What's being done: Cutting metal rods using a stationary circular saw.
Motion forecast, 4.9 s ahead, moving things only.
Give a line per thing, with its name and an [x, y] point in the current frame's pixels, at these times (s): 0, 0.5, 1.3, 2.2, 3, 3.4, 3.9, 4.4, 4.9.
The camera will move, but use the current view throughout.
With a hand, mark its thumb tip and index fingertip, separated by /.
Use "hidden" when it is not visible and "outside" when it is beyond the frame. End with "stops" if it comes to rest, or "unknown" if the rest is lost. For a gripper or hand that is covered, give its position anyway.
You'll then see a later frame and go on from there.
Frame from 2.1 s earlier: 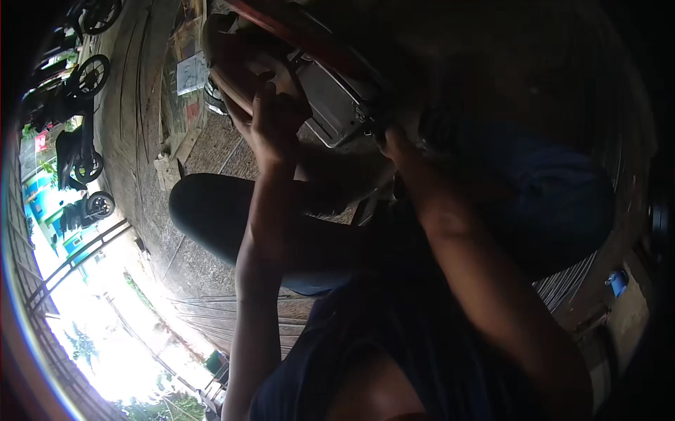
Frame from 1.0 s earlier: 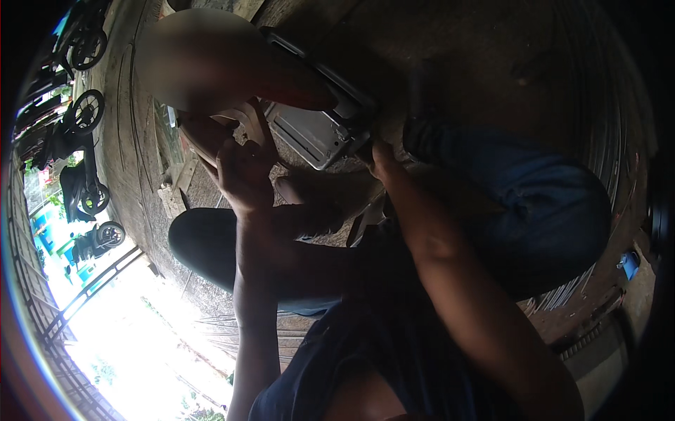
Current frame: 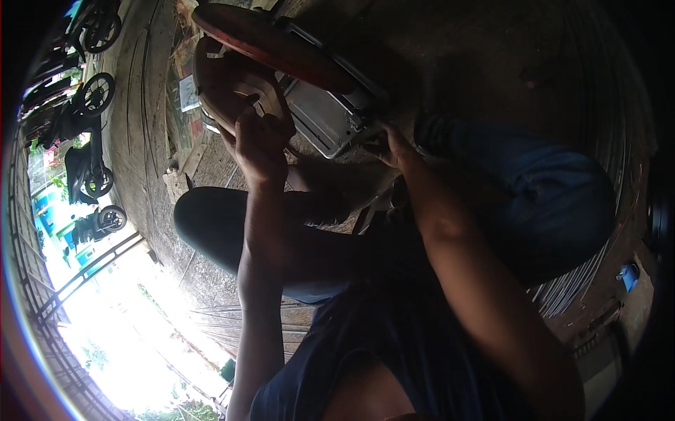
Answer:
red chop saw head: [256, 63] [267, 47] [230, 55] [243, 56] stops
saw vise crank handle: [370, 137] [388, 119] hidden hidden hidden hidden hidden hidden hidden
left hand: [243, 113]/[256, 97] [247, 84]/[255, 79] [206, 73]/[203, 47] [218, 97]/[230, 106] [252, 100]/[258, 97] [262, 103]/[254, 99] [243, 104]/[257, 100] [254, 102]/[260, 100] [251, 106]/[256, 114]
right hand: [372, 124]/[366, 134] [410, 81]/[419, 77] [198, 52]/[205, 44] [246, 53]/[254, 39] [255, 70]/[271, 46] [261, 70]/[271, 47] [264, 66]/[273, 52] [258, 62]/[270, 49] [268, 64]/[273, 55]

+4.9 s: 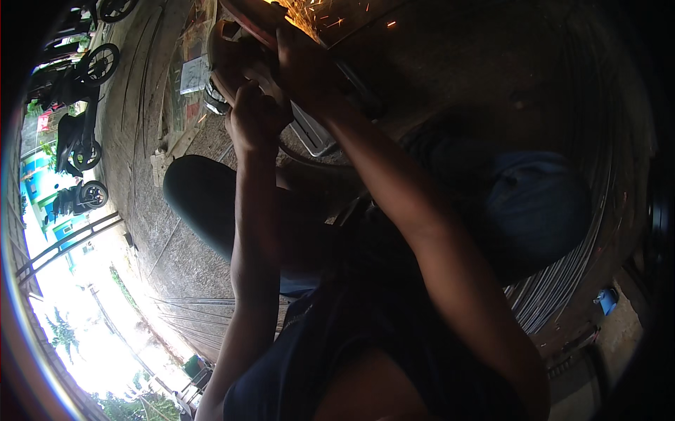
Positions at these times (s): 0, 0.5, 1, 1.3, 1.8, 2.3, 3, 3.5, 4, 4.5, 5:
right hand: [277, 51]/[283, 44] [277, 51]/[285, 44] [278, 51]/[284, 44] [281, 51]/[285, 48] [282, 52]/[285, 47] [280, 56]/[287, 46] [282, 57]/[290, 48] [285, 57]/[290, 54] [278, 58]/[289, 46] [282, 58]/[294, 55] [275, 59]/[290, 46]

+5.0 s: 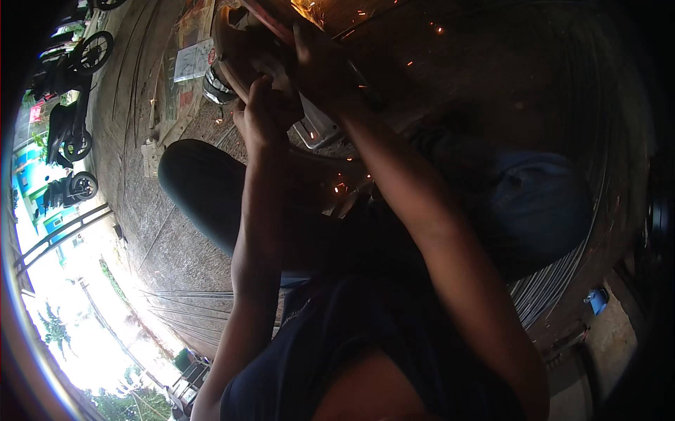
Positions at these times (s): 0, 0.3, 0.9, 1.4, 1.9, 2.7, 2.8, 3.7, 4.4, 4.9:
red chop saw head: [266, 35] [267, 37] [281, 48] [221, 28] [224, 10] stops
cut length of metal rod: hidden hidden hidden [365, 20] [365, 20] outside outside stops
left hand: [265, 80]/[270, 83] [262, 81]/[271, 82] [284, 88]/[283, 90] [204, 20]/[198, 4] [144, 14]/[160, 9] [162, 34]/[156, 19] [165, 31]/[159, 15] [167, 34]/[161, 16] [173, 26]/[166, 8] [169, 26]/[163, 11]
right hand: [282, 44]/[297, 32] [281, 46]/[297, 30] [294, 55]/[309, 34] outside outside [379, 10]/[378, 6] [383, 3]/[385, 1] [369, 5]/[370, 1] stops

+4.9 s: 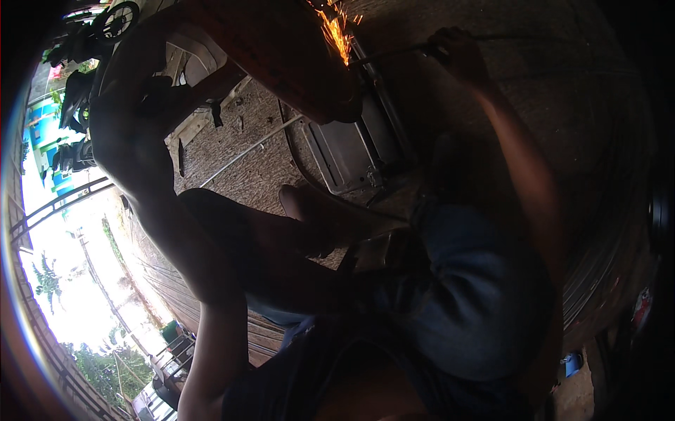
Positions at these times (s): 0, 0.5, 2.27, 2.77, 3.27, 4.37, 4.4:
red chop saw head: [236, 53] [236, 51] hidden hidden [236, 50] [156, 100] [158, 98]
right hand: [429, 48]/[432, 42] [429, 50]/[432, 44] [429, 51]/[430, 46] [429, 51]/[430, 47] [428, 50]/[430, 46] outside unknown

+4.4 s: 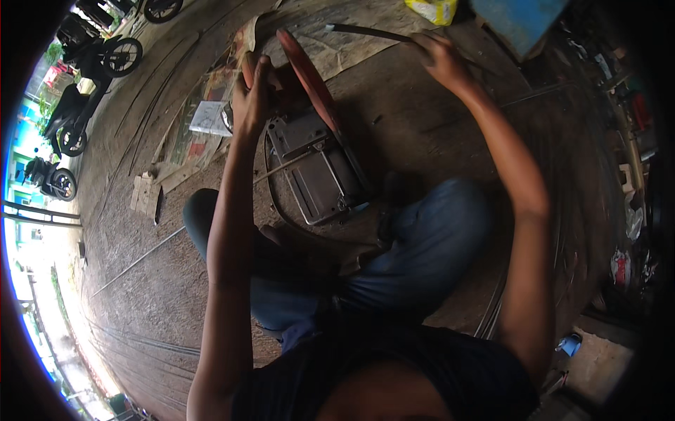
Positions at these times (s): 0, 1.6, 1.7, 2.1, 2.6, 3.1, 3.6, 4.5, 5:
red chop saw head: [287, 79] [240, 115] stops
cut length of metal rod: [420, 44] [383, 63] [324, 84] [340, 80] [368, 14] [458, 60] [383, 40] [443, 52] [555, 135]
left hand: [266, 61]/[265, 72] [190, 64]/[218, 34] [167, 91]/[190, 59] [173, 100]/[193, 68] [143, 51]/[162, 27] [254, 5]/outside [158, 59]/[165, 41] [181, 12]/[209, 5] outside
right hand: [412, 51]/[411, 37] [485, 73]/[498, 74] [446, 83]/[444, 88] [443, 84]/[436, 82] [539, 59]/[526, 47] [576, 150]/[570, 139] [508, 85]/[500, 80] [544, 110]/[536, 104] [582, 229]/[583, 220]

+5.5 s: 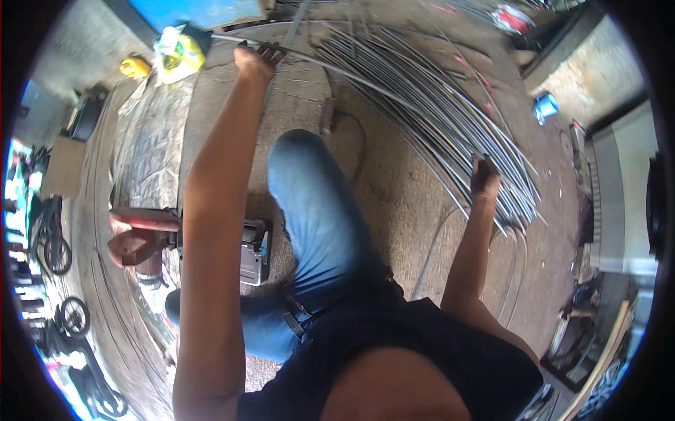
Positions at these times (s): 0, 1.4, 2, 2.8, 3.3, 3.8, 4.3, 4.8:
long metal rod: [177, 316] [177, 316] [177, 316] [177, 316] [177, 316] [177, 316] [160, 304] [171, 322]
left hand: [240, 42]/[257, 42] [150, 52]/[172, 54] [91, 228]/[89, 221] [116, 235]/[106, 229] [115, 241]/[102, 237] [205, 308]/[202, 309] [217, 306]/[215, 304] [222, 326]/[205, 319]
right hand: [483, 160]/[482, 156] [316, 25]/[297, 31] [210, 146]/[209, 155] [269, 225]/[277, 226] [264, 280]/[268, 275] [273, 202]/[273, 209] [258, 207]/[259, 207] [264, 211]/[264, 213]

